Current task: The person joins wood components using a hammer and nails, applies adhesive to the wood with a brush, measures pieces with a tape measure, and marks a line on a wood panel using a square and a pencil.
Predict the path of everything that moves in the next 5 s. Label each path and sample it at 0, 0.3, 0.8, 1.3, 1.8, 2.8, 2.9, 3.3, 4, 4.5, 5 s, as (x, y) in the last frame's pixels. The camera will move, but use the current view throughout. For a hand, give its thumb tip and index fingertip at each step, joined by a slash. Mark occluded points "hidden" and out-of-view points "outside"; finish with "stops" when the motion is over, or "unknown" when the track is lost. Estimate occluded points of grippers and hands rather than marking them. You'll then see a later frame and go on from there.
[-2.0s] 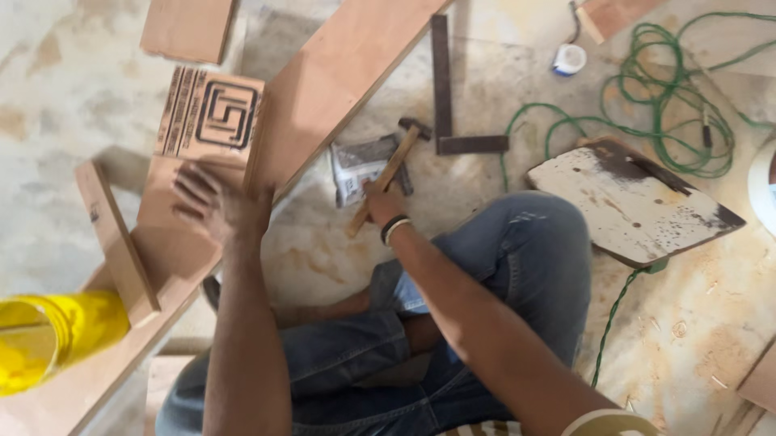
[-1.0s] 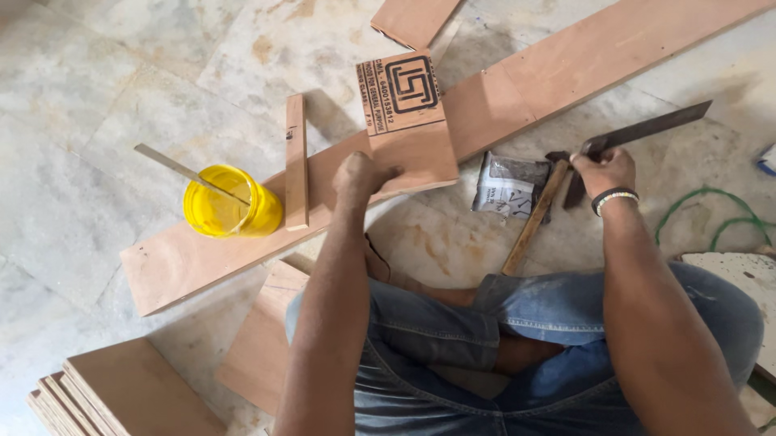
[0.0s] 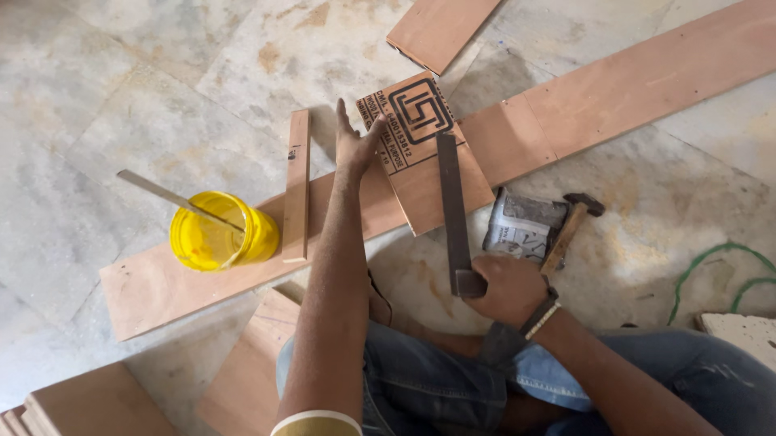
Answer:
dark metal try square: (457, 236) (455, 234) (472, 246) (459, 254) (478, 256) (510, 231) (514, 229) (527, 218) (619, 170) (667, 165) (687, 195)
layered plywood block with black stamp: (424, 151) (427, 149) (425, 169) (427, 171) (422, 174) (399, 150) (391, 150) (439, 165) (447, 167) (443, 166) (450, 164)
left hand: (385, 119)/(341, 105) (386, 117)/(341, 116) (379, 144)/(349, 145) (383, 149)/(346, 148) (383, 153)/(344, 149) (347, 153)/(305, 157) (349, 149)/(306, 151) (394, 139)/(355, 129) (401, 151)/(380, 144) (391, 134)/(361, 140) (424, 154)/(376, 139)
right hand: (462, 288)/(478, 279) (457, 293)/(476, 278) (480, 294)/(496, 286) (457, 308)/(475, 297) (474, 324)/(496, 296) unknown

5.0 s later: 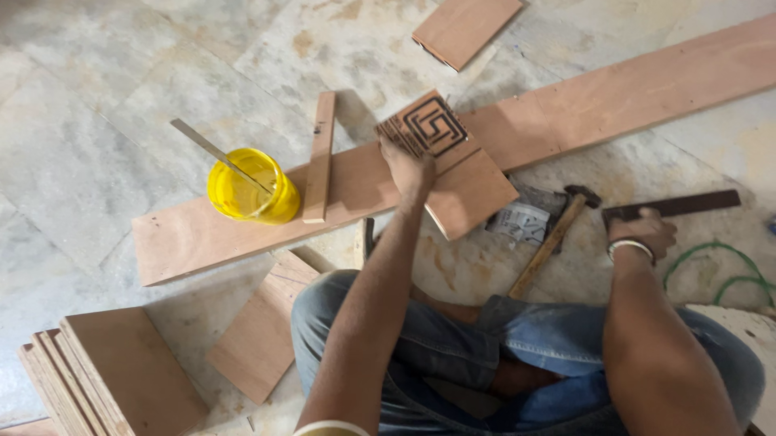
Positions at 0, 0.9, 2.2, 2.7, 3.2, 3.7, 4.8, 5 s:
wooden-handled hammer: (552, 240) (517, 205) (495, 162) (455, 100) (464, 122) (472, 172) (507, 149) (497, 135)
dark metal try square: (655, 210) (638, 206) stops
layered plywood block with black stamp: (446, 163) (445, 147) (421, 138) (424, 142) (425, 135) (426, 137) (427, 137) (423, 128)
left hand: (423, 150)/(379, 133) (434, 163)/(399, 133) (419, 196)/(392, 125) (419, 195)/(394, 128) (421, 194)/(396, 126) stops
right hand: (613, 215)/(637, 212) (507, 202)/(500, 202) (496, 170)/(492, 152) (485, 129)/(485, 101) (484, 131)/(486, 123) (493, 212)/(493, 206) (513, 207)/(517, 196) (519, 198)/(527, 181)

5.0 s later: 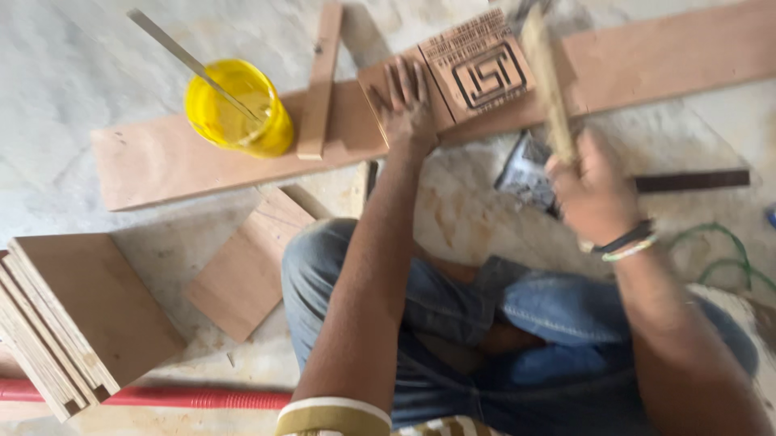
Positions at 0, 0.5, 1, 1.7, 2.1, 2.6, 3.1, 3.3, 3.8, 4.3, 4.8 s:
wooden-handled hammer: (553, 97) (597, 75) (658, 67) (644, 105) (598, 83) (556, 188) (616, 158) (628, 161) (588, 175) (562, 214) (526, 246)
layered plywood block with black stamp: (446, 79) (447, 85) (444, 90) (447, 88) (443, 84) (440, 89) (457, 90) (486, 98) (479, 92) stops
left hand: (433, 149)/(415, 73) (432, 146)/(418, 70) (431, 142)/(414, 72) (414, 132)/(418, 71) (421, 136)/(418, 74) (432, 125)/(397, 69) (436, 108)/(392, 102) (471, 142)/(443, 150) (457, 122)/(446, 87) (420, 82)/(390, 66) (418, 70)/(382, 65)
right hand: (555, 173)/(566, 154) (603, 155)/(608, 150) (645, 129)/(646, 120) (589, 162)/(584, 157) (566, 161)/(565, 159) (577, 223)/(589, 220) (611, 189)/(598, 194) (616, 185)/(607, 192) (580, 221)/(591, 222) (581, 247)/(586, 248) (557, 271)/(553, 255)

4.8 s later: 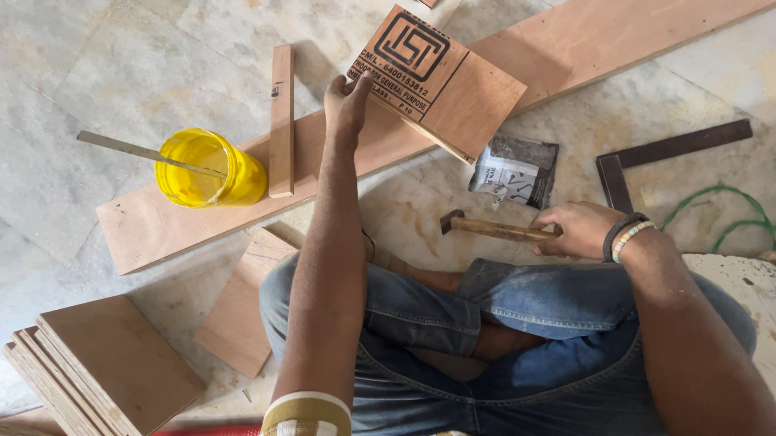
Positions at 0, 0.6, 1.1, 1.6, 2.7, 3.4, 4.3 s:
wooden-handled hammer: (503, 231) (492, 221) (492, 221) (492, 221) (465, 226) (627, 73) (640, 129)
layered plywood block with black stamp: (436, 82) (440, 104) (437, 117) (435, 97) (427, 87) stops
left hand: (369, 77)/(340, 77) (373, 117)/(364, 122) (363, 113)/(345, 139) (437, 102)/(401, 46) (445, 110)/(414, 72) (434, 111)/(415, 64) (435, 111)/(416, 64)
right hand: (537, 253)/(536, 235) (517, 196)/(522, 171) (521, 130)/(521, 131) (510, 123)/(525, 86) (470, 195)/(479, 166) (614, 105)/(599, 93) (560, 57)/(574, 54)

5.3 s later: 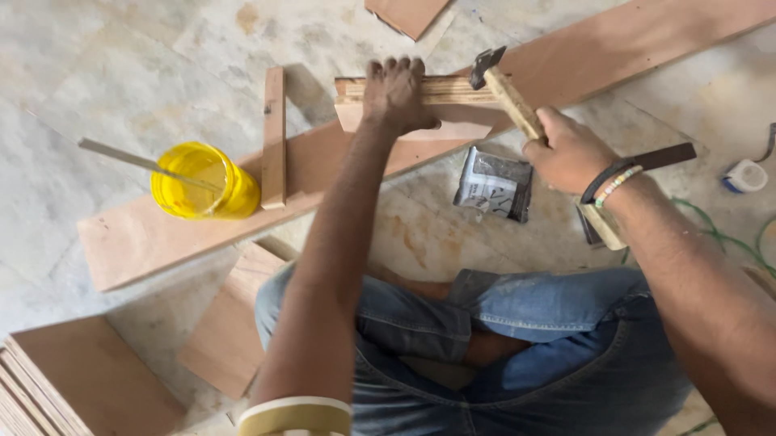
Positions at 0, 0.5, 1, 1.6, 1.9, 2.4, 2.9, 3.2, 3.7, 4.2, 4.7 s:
wooden-handled hammer: (531, 127) (500, 101) (494, 117) (593, 162) (594, 148) (616, 146) (593, 153) (589, 152) (616, 152) (637, 152) (616, 152)
layered plywood block with black stamp: (422, 103) (431, 111) (432, 101) (447, 95) (454, 111) (422, 110) (407, 128) (416, 120) (416, 124) stops
left hand: (433, 125)/(415, 66) (387, 125)/(375, 80) (388, 122)/(375, 78) (426, 112)/(438, 74) (434, 132)/(440, 90) (417, 140)/(416, 103) (407, 133)/(379, 112) (414, 131)/(388, 97) (445, 158)/(437, 102) (484, 208)/(477, 209) (486, 209)/(487, 204)
right hand: (528, 142)/(540, 133) (518, 119)/(533, 91) (501, 144)/(518, 107) (574, 164)/(574, 159) (576, 161)/(575, 153) (596, 151)/(594, 145) (577, 156)/(576, 150) (573, 154)/(571, 147) (591, 154)/(592, 146) (605, 145)/(606, 136) (588, 155)/(591, 147)

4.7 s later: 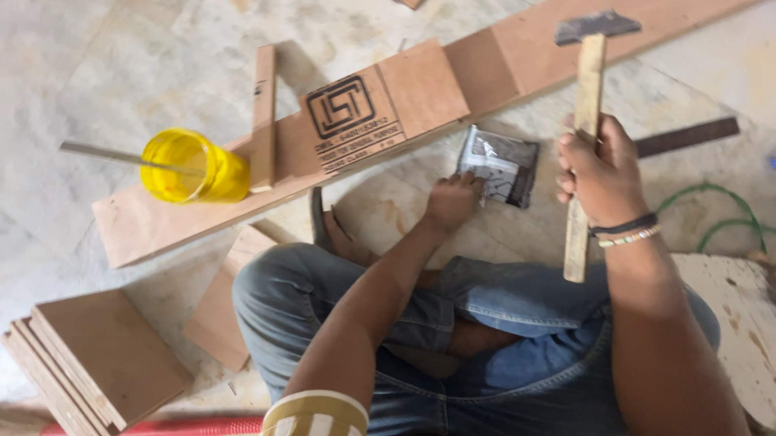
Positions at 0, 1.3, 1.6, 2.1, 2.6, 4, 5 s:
wooden-handled hammer: (586, 136) (541, 150) (545, 146) (544, 150) (543, 154) (476, 166) (474, 154)
layered plywood block with black stamp: (386, 107) (386, 107) (386, 107) (386, 107) (386, 107) (371, 107) (369, 106)
left hand: (476, 192)/(477, 187) (471, 202)/(468, 194) (459, 200)/(460, 192) (459, 197)/(440, 191) (460, 194)/(441, 189) (412, 120)/(412, 114) (421, 126)/(411, 108)
right hand: (562, 139)/(567, 128) (523, 151)/(526, 148) (527, 149)/(530, 147) (524, 148)/(528, 143) (522, 154)/(527, 152) (478, 188)/(472, 170) (475, 183)/(474, 173)

